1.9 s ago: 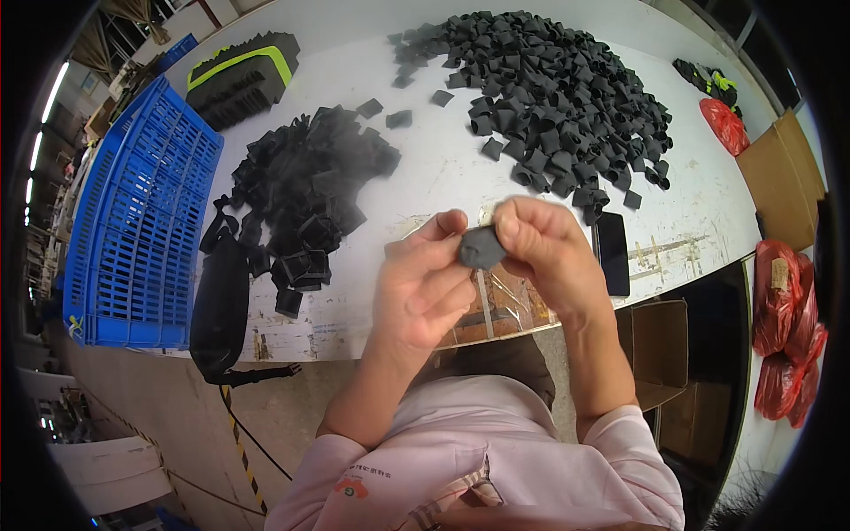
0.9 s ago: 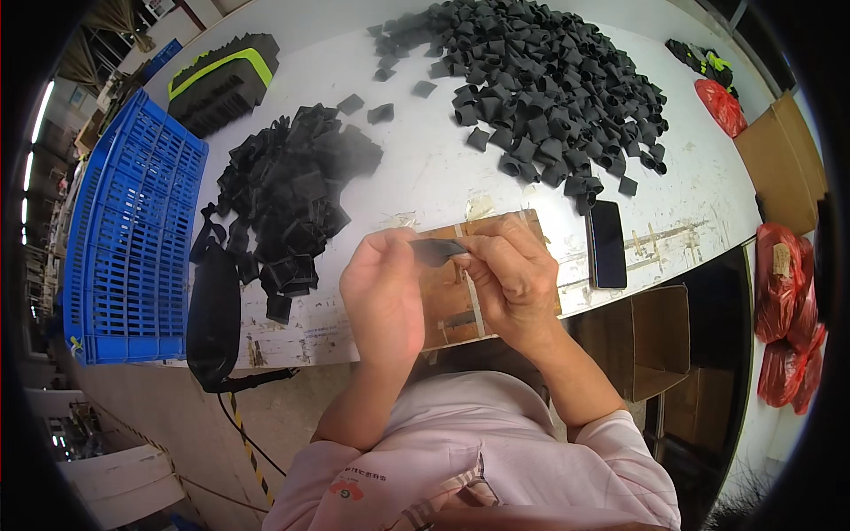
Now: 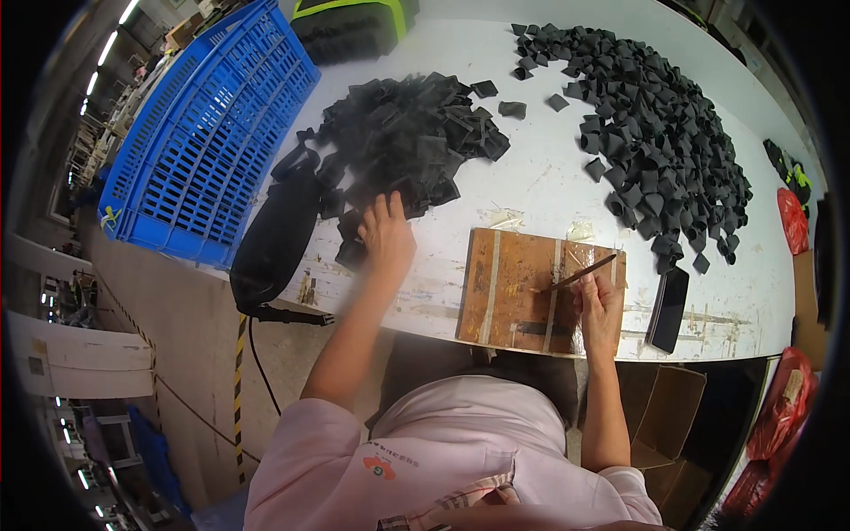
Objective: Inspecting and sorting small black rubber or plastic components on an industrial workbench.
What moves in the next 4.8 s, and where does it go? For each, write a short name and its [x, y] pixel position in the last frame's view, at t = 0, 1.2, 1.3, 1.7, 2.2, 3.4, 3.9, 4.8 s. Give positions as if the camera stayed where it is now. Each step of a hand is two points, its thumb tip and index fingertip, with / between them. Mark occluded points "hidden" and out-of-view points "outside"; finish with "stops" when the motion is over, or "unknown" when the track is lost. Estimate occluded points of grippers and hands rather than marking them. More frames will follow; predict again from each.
bunch of black fabric sleeves: [396, 194] [461, 246] [465, 246] [475, 248] [480, 249] [500, 255] [466, 240] [466, 240]
black fabric sleeve: hidden hidden hidden hidden hidden [537, 239] [545, 206] [535, 302]
left hand: [404, 227]/[393, 194] [441, 282]/[453, 262] [446, 286]/[458, 266] [494, 211]/[474, 184] [518, 228]/[531, 216] [492, 224]/[503, 216] [539, 217]/[534, 207] [487, 270]/[487, 266]
right hand: [588, 271]/[577, 290] [566, 286]/[567, 295] [565, 286]/[566, 295] [562, 288]/[564, 296] [562, 286]/[561, 293] [562, 286]/[561, 293] [564, 289]/[562, 294] [555, 291]/[538, 299]

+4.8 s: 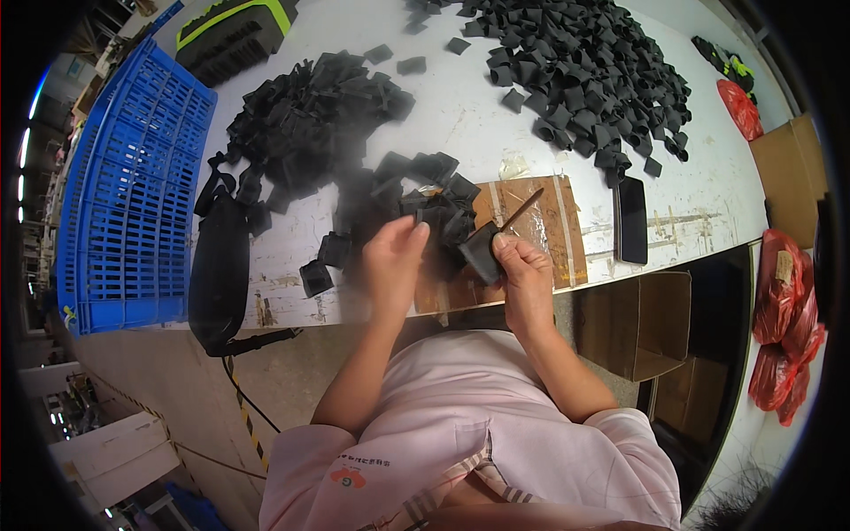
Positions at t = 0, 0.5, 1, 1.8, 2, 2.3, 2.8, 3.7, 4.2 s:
black fabric sleeve: [482, 252] [478, 258] [501, 234] [512, 215] [514, 206] [530, 212] [509, 206] hidden hidden
black fabric sleeve: [315, 277] [315, 277] [315, 277] [315, 277] [315, 277] [315, 277] [315, 277] [422, 282] [488, 284]
left hand: [425, 234]/[425, 229] [475, 264]/[475, 266] [494, 247]/[487, 240] [480, 204]/[489, 183] [485, 192]/[484, 167] [508, 202]/[518, 188] [478, 213]/[485, 193] [307, 263]/[302, 261] [439, 271]/[451, 258]
right hand: [500, 235]/[485, 248] [490, 250]/[480, 263] [512, 250]/[513, 242] [526, 183]/[523, 215] [523, 185]/[518, 214] [508, 240]/[535, 196] [525, 218]/[535, 209] [469, 276]/[466, 289] [493, 252]/[490, 250]

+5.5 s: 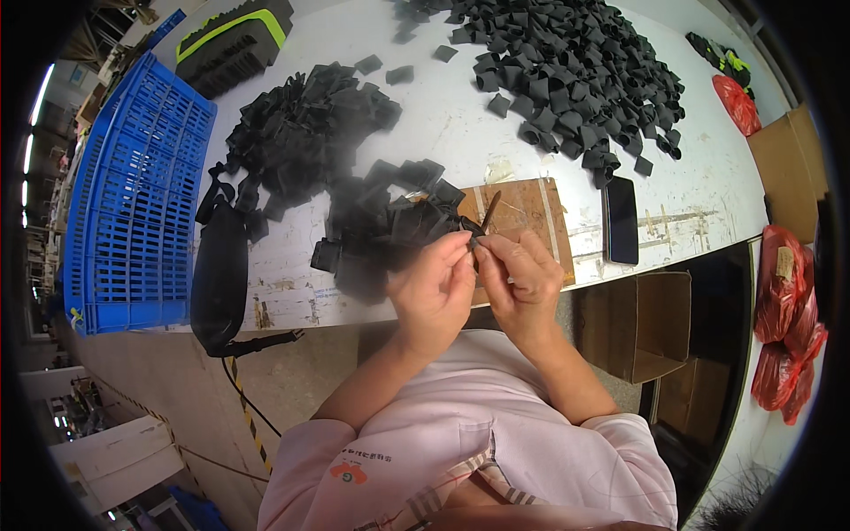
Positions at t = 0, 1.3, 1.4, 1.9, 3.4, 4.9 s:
black fabric sleeve: [471, 234] [496, 210] [512, 210] [498, 202] [482, 204] hidden
left hand: [463, 256]/[461, 233] [467, 192]/[460, 154] [495, 210]/[499, 190] [488, 209]/[492, 195] [474, 208]/[477, 189] [455, 250]/[463, 235]
right hand: [479, 259]/[485, 243] [511, 199]/[517, 190] [498, 235]/[522, 193] [490, 216]/[508, 210] [495, 222]/[505, 212] [505, 235]/[500, 250]

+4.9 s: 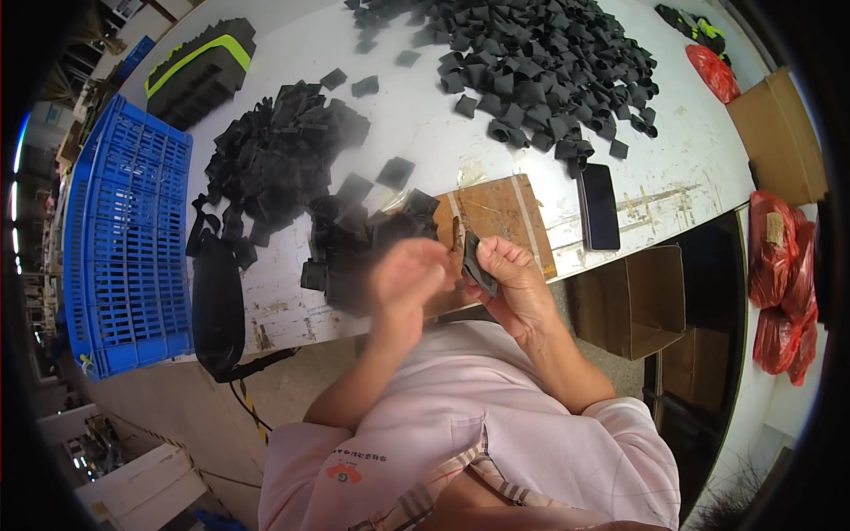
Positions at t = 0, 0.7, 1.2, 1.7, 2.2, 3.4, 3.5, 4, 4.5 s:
black fabric sleeve: [478, 265] [459, 256] [464, 258] [457, 241] [458, 234] hidden hidden hidden hidden
black fabric sleeve: [394, 173] [394, 173] [394, 173] [394, 173] [394, 173] [404, 174] [429, 200] [458, 258] [446, 258]
left hand: [432, 265]/[440, 248] [463, 275]/[463, 270] [460, 267]/[456, 252] [428, 231]/[437, 211] [432, 223]/[435, 215] [394, 174]/[391, 170] [412, 216]/[419, 214] [448, 282]/[448, 262] [450, 280]/[447, 276]
right hand: [480, 244]/[477, 259] [471, 276]/[476, 255] [480, 254]/[477, 257] [468, 217]/[471, 240] [448, 260]/[466, 218] [483, 255]/[478, 271] [460, 265]/[452, 279] [467, 253]/[458, 260] [454, 288]/[463, 268]

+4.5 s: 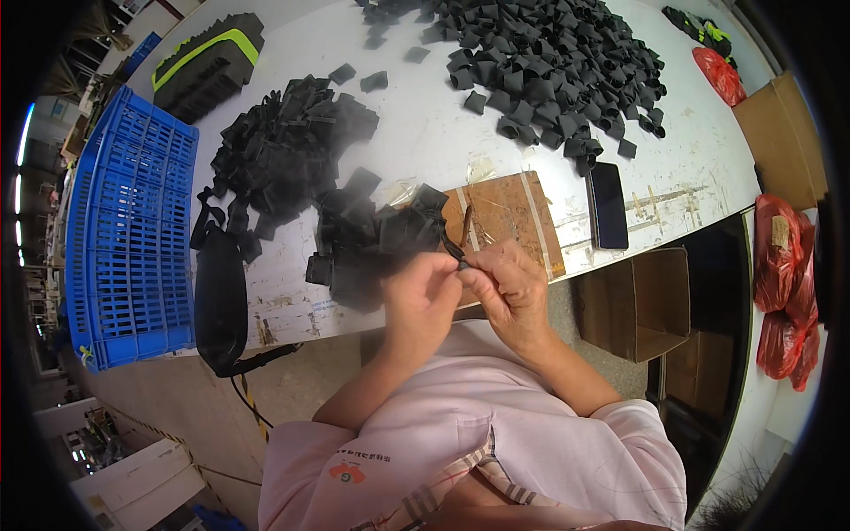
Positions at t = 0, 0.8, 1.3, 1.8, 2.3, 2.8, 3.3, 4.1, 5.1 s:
black fabric sleeve: [454, 252] [461, 236] [471, 222] [446, 214] [454, 222] hidden hidden hidden hidden
black fabric sleeve: [363, 183] [363, 183] [363, 183] [363, 183] [363, 183] [366, 184] [423, 236] [468, 247] [457, 219]
left hand: [457, 274]/[454, 271] [431, 220]/[447, 199] [455, 209]/[445, 171] [405, 213]/[415, 206] [431, 223]/[433, 197] [354, 174]/[337, 165] [419, 242]/[406, 223] [452, 266]/[448, 265] [431, 218]/[437, 187]
right hand: [462, 283]/[471, 262] [480, 201]/[478, 231] [481, 237]/[501, 198] [467, 228]/[476, 206] [475, 231]/[480, 213] [553, 127]/[536, 148] [442, 262]/[442, 261] [471, 262]/[486, 245] [476, 190]/[477, 217]

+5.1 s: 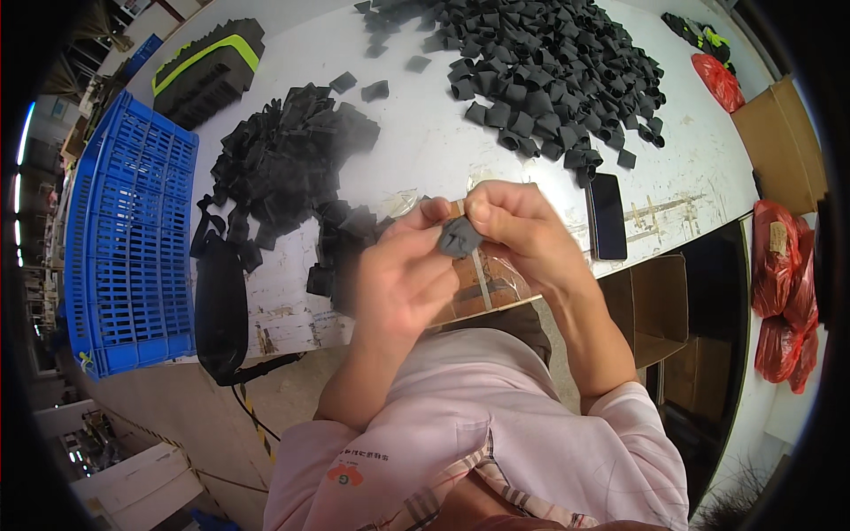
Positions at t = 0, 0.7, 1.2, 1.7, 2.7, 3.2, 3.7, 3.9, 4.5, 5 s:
black fabric sleeve: [458, 238] [481, 235] [448, 231] [461, 236] [507, 176] stops
black fabric sleeve: hidden hidden hidden hidden [428, 223] [482, 284] [457, 258] [464, 263] [489, 274] [464, 250]
left hand: [432, 236]/[438, 206] [460, 234]/[469, 218] [411, 230]/[426, 219] [447, 231]/[457, 214] [418, 227]/[406, 212] [452, 289]/[460, 276] [449, 271]/[448, 269] [449, 266]/[446, 256] [458, 265]/[464, 248] [427, 240]/[443, 220]
right hand: [477, 209]/[478, 236] [470, 249]/[485, 231] [462, 253]/[477, 235] [478, 251]/[486, 240] [460, 285]/[471, 278] [488, 259]/[478, 270] [469, 281]/[475, 266] [470, 263]/[477, 253] [498, 246]/[497, 267] [496, 216]/[491, 245]

